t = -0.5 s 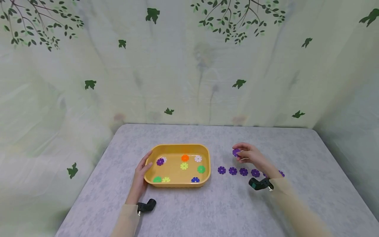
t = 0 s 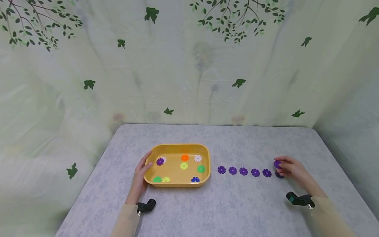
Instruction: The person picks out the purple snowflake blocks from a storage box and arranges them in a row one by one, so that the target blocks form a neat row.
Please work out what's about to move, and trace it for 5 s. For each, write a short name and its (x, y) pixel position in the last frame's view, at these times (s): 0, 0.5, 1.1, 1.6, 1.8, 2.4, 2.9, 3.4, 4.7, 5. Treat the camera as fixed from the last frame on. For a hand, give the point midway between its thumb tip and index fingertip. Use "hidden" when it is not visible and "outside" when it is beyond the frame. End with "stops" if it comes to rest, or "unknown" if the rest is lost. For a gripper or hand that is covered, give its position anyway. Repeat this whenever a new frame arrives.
purple snowflake block: (277, 165) (292, 174) stops
purple snowflake block: (160, 161) (160, 161) (160, 161) (160, 161) (160, 161) (160, 161) (160, 161) (161, 164) (175, 164) (176, 164)
right hand: (271, 161) (286, 171) (265, 157) (214, 149) (196, 150) (161, 156) (154, 157) (155, 160) (168, 163) (168, 163)

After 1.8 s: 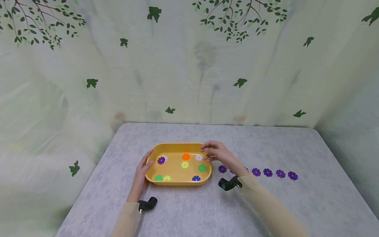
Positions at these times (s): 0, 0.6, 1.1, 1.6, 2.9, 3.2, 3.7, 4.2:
purple snowflake block: (161, 160) (161, 160) (161, 160) (162, 162) (177, 163) (178, 163) (192, 154) (231, 150)
right hand: (197, 149) (162, 155) (155, 156) (156, 159) (169, 161) (170, 162) (185, 152) (224, 148)

